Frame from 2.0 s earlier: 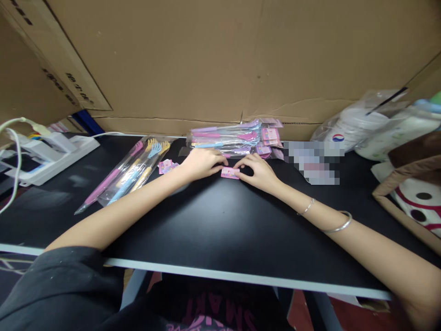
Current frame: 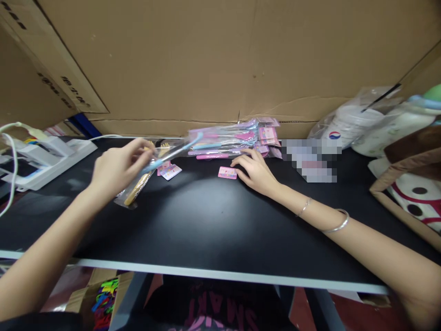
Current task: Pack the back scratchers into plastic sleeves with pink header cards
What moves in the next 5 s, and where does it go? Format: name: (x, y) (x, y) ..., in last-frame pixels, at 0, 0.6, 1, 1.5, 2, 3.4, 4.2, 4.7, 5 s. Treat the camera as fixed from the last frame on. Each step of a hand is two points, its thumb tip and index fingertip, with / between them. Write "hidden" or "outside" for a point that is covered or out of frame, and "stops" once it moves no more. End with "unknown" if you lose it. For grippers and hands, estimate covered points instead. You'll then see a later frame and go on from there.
blue back scratcher in clear sleeve: (162, 161) (217, 181) (216, 178) (212, 175) (212, 177) (252, 214) stops
pink header card: (227, 173) (229, 173) (229, 173) (229, 173) (229, 173) (225, 169) (220, 168) stops
left hand: (153, 152)/(152, 153) (221, 181)/(219, 171) (219, 184)/(217, 170) (209, 181)/(209, 166) (207, 180)/(212, 166) (224, 173)/(226, 170) (227, 183)/(241, 184) (224, 181)/(242, 184) (222, 181)/(241, 183)
right hand: (237, 169)/(231, 168) (244, 156)/(237, 153) (248, 149)/(238, 146) (270, 130)/(260, 135) (234, 172)/(227, 164) (252, 182)/(242, 182) (254, 168)/(247, 168) (246, 164)/(240, 160) (244, 157)/(241, 158)

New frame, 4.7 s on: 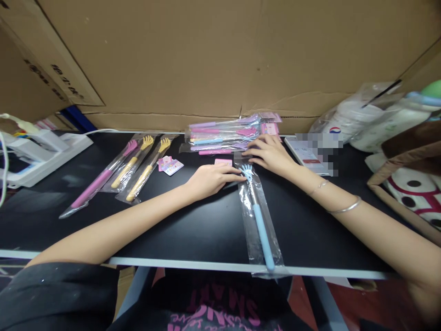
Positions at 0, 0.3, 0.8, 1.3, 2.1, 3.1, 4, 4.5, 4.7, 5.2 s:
pink header card: (223, 163) (223, 163) (224, 164) (222, 165) (223, 155) (246, 144) (251, 139) (246, 144) stops
left hand: (227, 177)/(245, 179) (226, 177)/(244, 178) (221, 165)/(223, 156) (222, 169)/(220, 158) (220, 154)/(216, 155) (241, 149)/(240, 144) (239, 143)/(243, 143) (240, 144)/(243, 142) (240, 143)/(244, 142) (242, 141)/(243, 141)
right hand: (248, 159)/(242, 155) (247, 152)/(243, 153) (250, 147)/(247, 148) (248, 150)/(244, 150) (249, 151)/(245, 151) (248, 149)/(248, 152) (252, 143)/(251, 143) (250, 144)/(249, 149) stops

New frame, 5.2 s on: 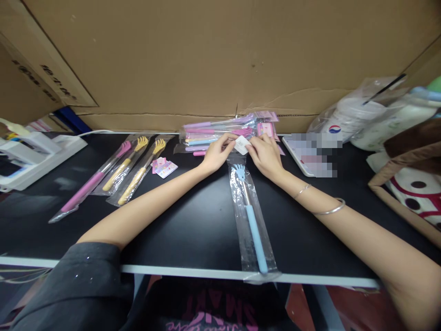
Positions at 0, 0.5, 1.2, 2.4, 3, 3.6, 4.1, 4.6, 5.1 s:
blue back scratcher in clear sleeve: (249, 211) (249, 210) (249, 209) (248, 206) (247, 207) (246, 206) (243, 207) (243, 205) (245, 205)
pink header card: (242, 145) (241, 145) (239, 148) (236, 151) (236, 151) (235, 152) (234, 153) (239, 150) (239, 149)
left hand: (237, 141)/(239, 141) (237, 144)/(236, 138) (234, 142)/(235, 135) (235, 139)/(233, 131) (235, 139)/(233, 133) (235, 139)/(233, 133) (236, 139)/(234, 133) (239, 144)/(236, 135) (237, 143)/(232, 143)
right hand: (245, 145)/(245, 149) (246, 147)/(244, 141) (242, 151)/(238, 144) (241, 154)/(234, 147) (241, 153)/(236, 148) (242, 152)/(237, 150) (242, 153)/(238, 151) (243, 148)/(246, 143) (243, 147)/(247, 136)

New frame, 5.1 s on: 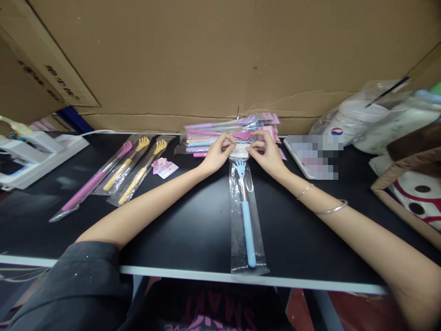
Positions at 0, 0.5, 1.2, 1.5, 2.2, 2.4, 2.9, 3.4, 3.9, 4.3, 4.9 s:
left hand: (238, 144)/(233, 145) (236, 143)/(238, 145) (239, 147)/(237, 142) (242, 151)/(238, 140) (234, 154)/(241, 140) (232, 154)/(241, 140) (233, 152)/(240, 143) (235, 153)/(242, 146) (233, 154)/(241, 147) stops
right hand: (244, 148)/(249, 138) (249, 149)/(244, 150) (250, 147)/(244, 149) (243, 154)/(244, 149) (249, 156)/(243, 149) (249, 155)/(243, 149) (247, 154)/(239, 152) (246, 155)/(240, 153) (245, 156)/(241, 154) (246, 157)/(241, 156) (246, 157)/(241, 158)

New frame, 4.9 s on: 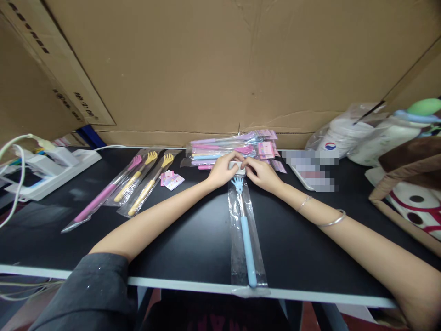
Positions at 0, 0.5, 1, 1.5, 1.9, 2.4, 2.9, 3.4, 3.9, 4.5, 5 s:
left hand: (235, 166)/(242, 163) (235, 166)/(242, 161) (237, 166)/(242, 157) (241, 161)/(243, 157) (239, 162)/(242, 158) (240, 161)/(241, 158) (236, 162)/(241, 158) (237, 163)/(240, 153) (237, 163)/(240, 153) (234, 164)/(240, 158) (238, 155)/(241, 155)
right hand: (247, 169)/(243, 171) (247, 169)/(243, 170) (244, 167)/(241, 162) (246, 162)/(246, 159) (247, 163)/(244, 162) (248, 165)/(242, 163) (250, 165)/(242, 163) (250, 165)/(243, 161) (249, 165)/(245, 162) stops

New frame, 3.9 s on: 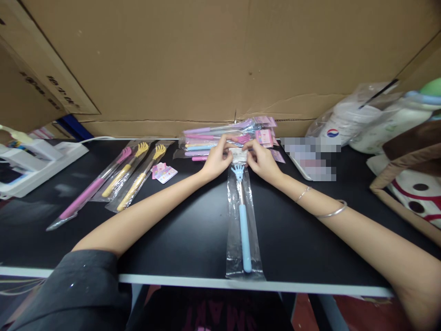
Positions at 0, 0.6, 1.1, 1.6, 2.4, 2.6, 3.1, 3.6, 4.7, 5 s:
blue back scratcher in clear sleeve: (243, 210) (242, 210) (242, 217) (251, 225) (256, 225) (255, 221) (255, 213) (251, 205) (240, 206) (240, 206)
pink header card: (238, 155) (238, 155) (236, 157) (241, 158) (245, 160) (245, 158) (237, 156) (237, 147) stops
left hand: (233, 153)/(236, 142) (230, 154)/(237, 147) (235, 145)/(238, 144) (242, 154)/(245, 146) (245, 156)/(237, 152) (245, 153)/(236, 151) (239, 149)/(238, 149) (235, 147)/(233, 147) (231, 142)/(229, 149) (230, 141)/(227, 150)
right hand: (247, 154)/(242, 152) (247, 155)/(242, 156) (244, 157)/(241, 155) (242, 157)/(242, 155) (237, 159)/(242, 156) (241, 151)/(245, 154) (239, 152)/(244, 156) (243, 147)/(248, 152) (239, 152)/(246, 156) (239, 153)/(246, 157)

